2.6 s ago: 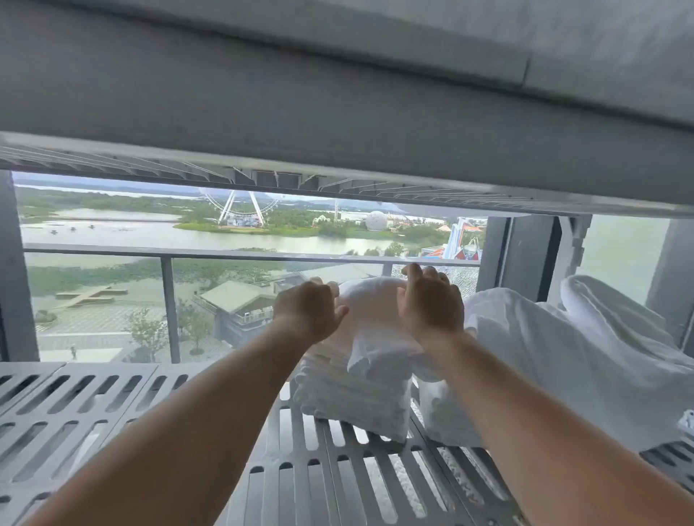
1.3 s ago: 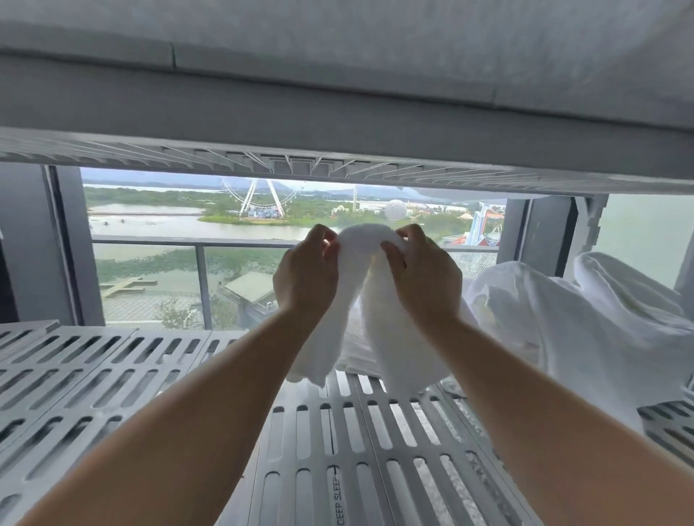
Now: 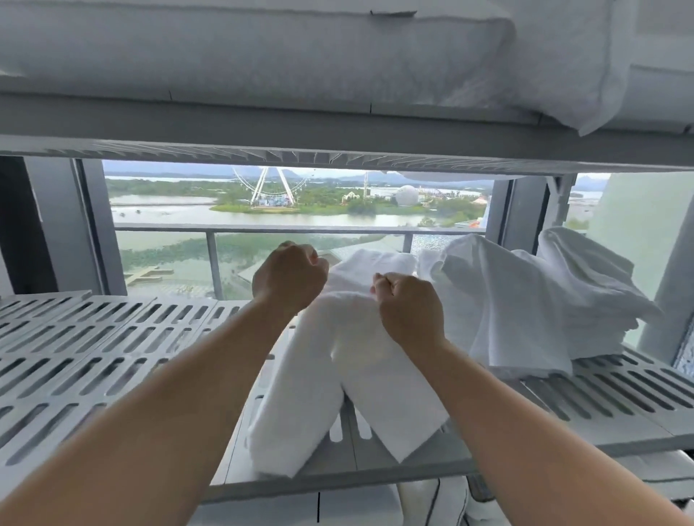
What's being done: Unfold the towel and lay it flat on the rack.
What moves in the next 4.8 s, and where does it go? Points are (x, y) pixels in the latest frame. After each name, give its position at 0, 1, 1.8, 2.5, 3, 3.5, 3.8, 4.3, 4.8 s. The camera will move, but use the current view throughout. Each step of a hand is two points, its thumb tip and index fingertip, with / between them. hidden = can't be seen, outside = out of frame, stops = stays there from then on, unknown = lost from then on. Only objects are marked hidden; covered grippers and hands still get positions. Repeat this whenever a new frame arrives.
white towel: (342, 352) (300, 353) stops
white towel: (499, 304) (482, 315) (475, 311) (500, 383) (469, 386) stops
white towel: (591, 277) (591, 277) (591, 277) (591, 277) (591, 277) (593, 268) (591, 266) (609, 268) (613, 293)
left hand: (314, 254)/(311, 263) (461, 256)/(445, 267) (445, 257)/(432, 262) (516, 272)/(499, 279) (583, 267)/(566, 276) (569, 279)/(561, 286) (582, 276)/(575, 279) (593, 243)/(593, 244) (595, 243)/(579, 263)
right hand: (381, 275)/(379, 296) (479, 262)/(502, 257) (558, 257)/(557, 265) (570, 318)/(569, 338) (632, 272)/(629, 269) (585, 276)/(586, 273) (618, 272)/(608, 276) (665, 240)/(654, 232) outside

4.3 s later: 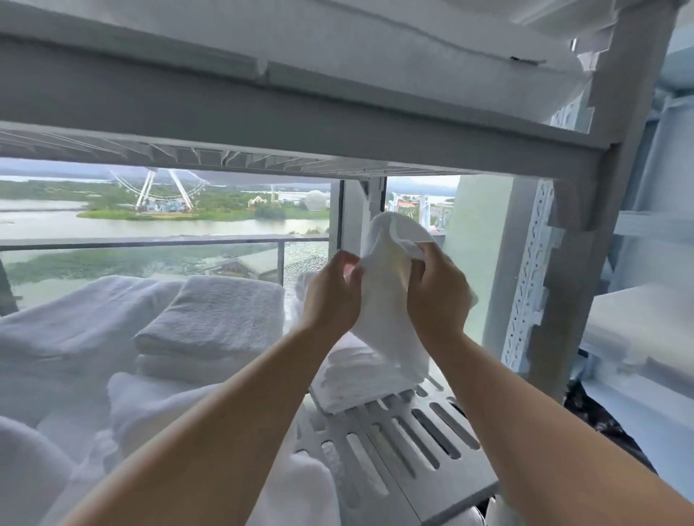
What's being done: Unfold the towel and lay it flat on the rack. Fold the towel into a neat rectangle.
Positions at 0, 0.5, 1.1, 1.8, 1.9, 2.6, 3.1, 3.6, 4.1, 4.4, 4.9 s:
white towel: (27, 472) (27, 472) (27, 472) (27, 472) (27, 472) outside outside outside outside outside outside
white towel: (390, 287) (383, 326) (404, 421) (393, 365) (393, 365) (393, 365) hidden hidden hidden hidden hidden
left hand: (357, 263)/(361, 262) (341, 266)/(330, 292) (305, 444)/(299, 439) outside/(88, 458) outside outside unknown
right hand: (424, 256)/(417, 246) (465, 257)/(452, 247) (434, 449)/(443, 466) (213, 489)/(216, 478) (117, 519)/(123, 504) outside outside outside outside outside outside

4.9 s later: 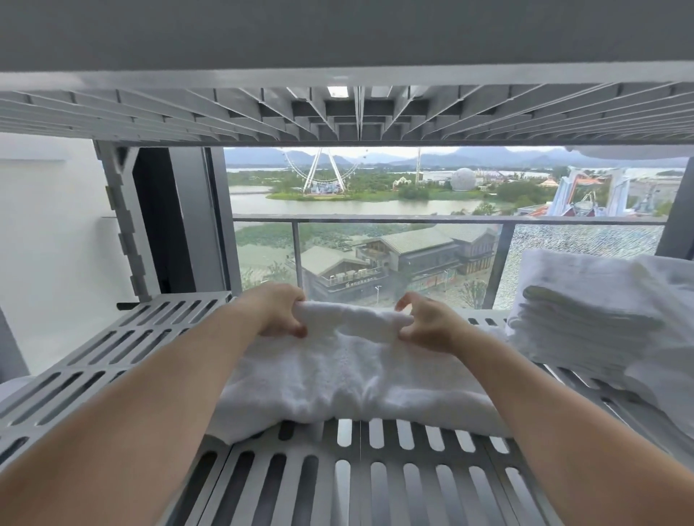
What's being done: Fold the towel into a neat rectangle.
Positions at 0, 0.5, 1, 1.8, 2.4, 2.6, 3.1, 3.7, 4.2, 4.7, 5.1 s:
white towel: (352, 367) (348, 333) (367, 360) (322, 316) (293, 334) (318, 314) (312, 328) (332, 316) (336, 319) (334, 330) (333, 333)
left hand: (306, 333)/(299, 314) (304, 278)/(295, 265) (334, 296)/(329, 307) (286, 339)/(295, 314) (255, 315)/(277, 312) (263, 275)/(269, 252) (294, 364)/(285, 340) (306, 329)/(297, 326) (317, 327)/(299, 327) (249, 339)/(267, 339) (249, 364)/(262, 361)
right hand: (401, 335)/(398, 315) (389, 313)/(398, 313) (399, 304)/(390, 321) (377, 351)/(374, 315) (364, 273)/(372, 273) (361, 284)/(356, 257) (344, 358)/(350, 341) (399, 336)/(389, 337) (388, 330)/(385, 325) (399, 339)/(392, 342) (396, 353)/(395, 354)

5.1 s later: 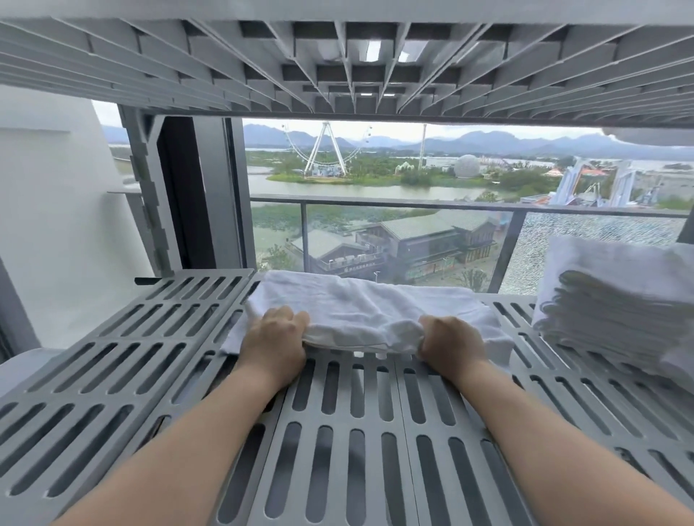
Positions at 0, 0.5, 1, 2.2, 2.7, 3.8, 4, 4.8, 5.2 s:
white towel: (363, 312) (370, 328) (381, 348) (351, 353) (343, 356) (357, 353) (373, 348) (390, 340) (388, 339)
left hand: (284, 340)/(297, 337) (273, 341)/(304, 311) (256, 382)/(264, 384) (218, 378)/(225, 374) (213, 385)/(221, 376) (218, 323)/(235, 320) (225, 290)/(242, 276) (253, 335)/(266, 335) (302, 335)/(316, 333)
right hand: (429, 334)/(427, 335) (441, 366)/(441, 361) (441, 393)/(435, 371) (292, 364)/(289, 348) (242, 384)/(250, 388) (316, 371)/(310, 360) (353, 363)/(350, 352) (463, 396)/(430, 359) (481, 353)/(487, 365)

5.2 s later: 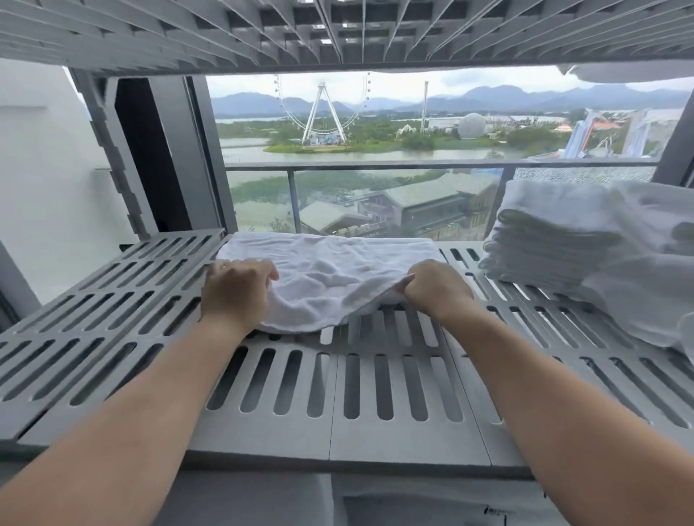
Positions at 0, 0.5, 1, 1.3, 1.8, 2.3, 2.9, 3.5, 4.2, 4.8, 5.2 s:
white towel: (331, 277) (330, 276) (350, 273) (351, 260) (356, 257) (355, 255) (348, 257) (353, 261) (362, 269) (356, 272) (339, 277)
left hand: (253, 276)/(268, 275) (304, 285)/(302, 285) (381, 287)/(370, 267) (400, 303)/(388, 271) (385, 261)/(377, 265) (347, 232)/(349, 245) (371, 257)/(359, 211) (390, 240)/(380, 255) (396, 231)/(403, 244) (320, 240)/(344, 235) (281, 270)/(281, 268)
right hand: (416, 285)/(419, 295) (379, 264)/(389, 276) (391, 289)/(396, 293) (394, 269)/(401, 272) (424, 259)/(422, 251) (417, 254)/(402, 249) (399, 246)/(393, 248) (406, 240)/(414, 240) (400, 233)/(404, 232) (411, 243)/(409, 241) (415, 259)/(414, 255)

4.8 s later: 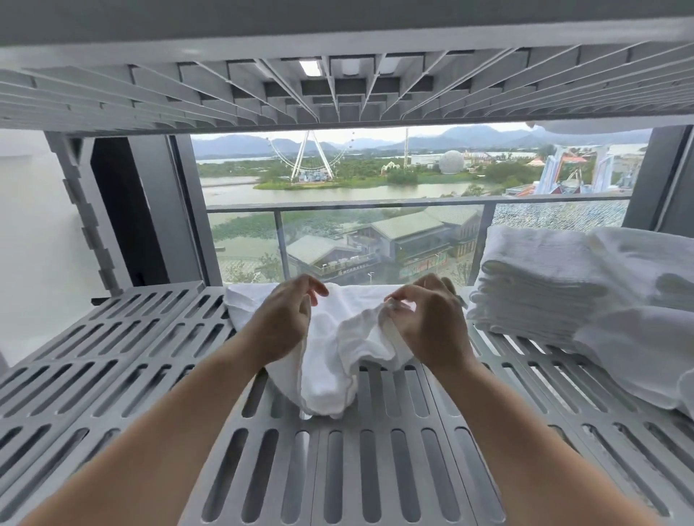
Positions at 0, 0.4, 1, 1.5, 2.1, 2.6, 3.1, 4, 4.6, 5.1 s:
white towel: (336, 336) (318, 342) (319, 323) (331, 280) (330, 295) (341, 307) (335, 284) (329, 352) (304, 394) (319, 384)
left hand: (298, 303)/(323, 296) (255, 338)/(255, 335) (269, 310)/(284, 309) (214, 264)/(217, 269) (214, 313)/(223, 297) (230, 317)/(251, 303) (211, 302)/(236, 288) (172, 397)/(193, 398) (107, 447)/(126, 436) (295, 356)/(294, 344)
right hand: (393, 303)/(392, 300) (398, 321)/(397, 316) (366, 314)/(347, 321) (442, 281)/(440, 280) (457, 305)/(447, 294) (431, 318)/(415, 302) (441, 300)/(431, 280) (472, 390)/(455, 371) (506, 487)/(489, 459) (348, 374)/(338, 358)

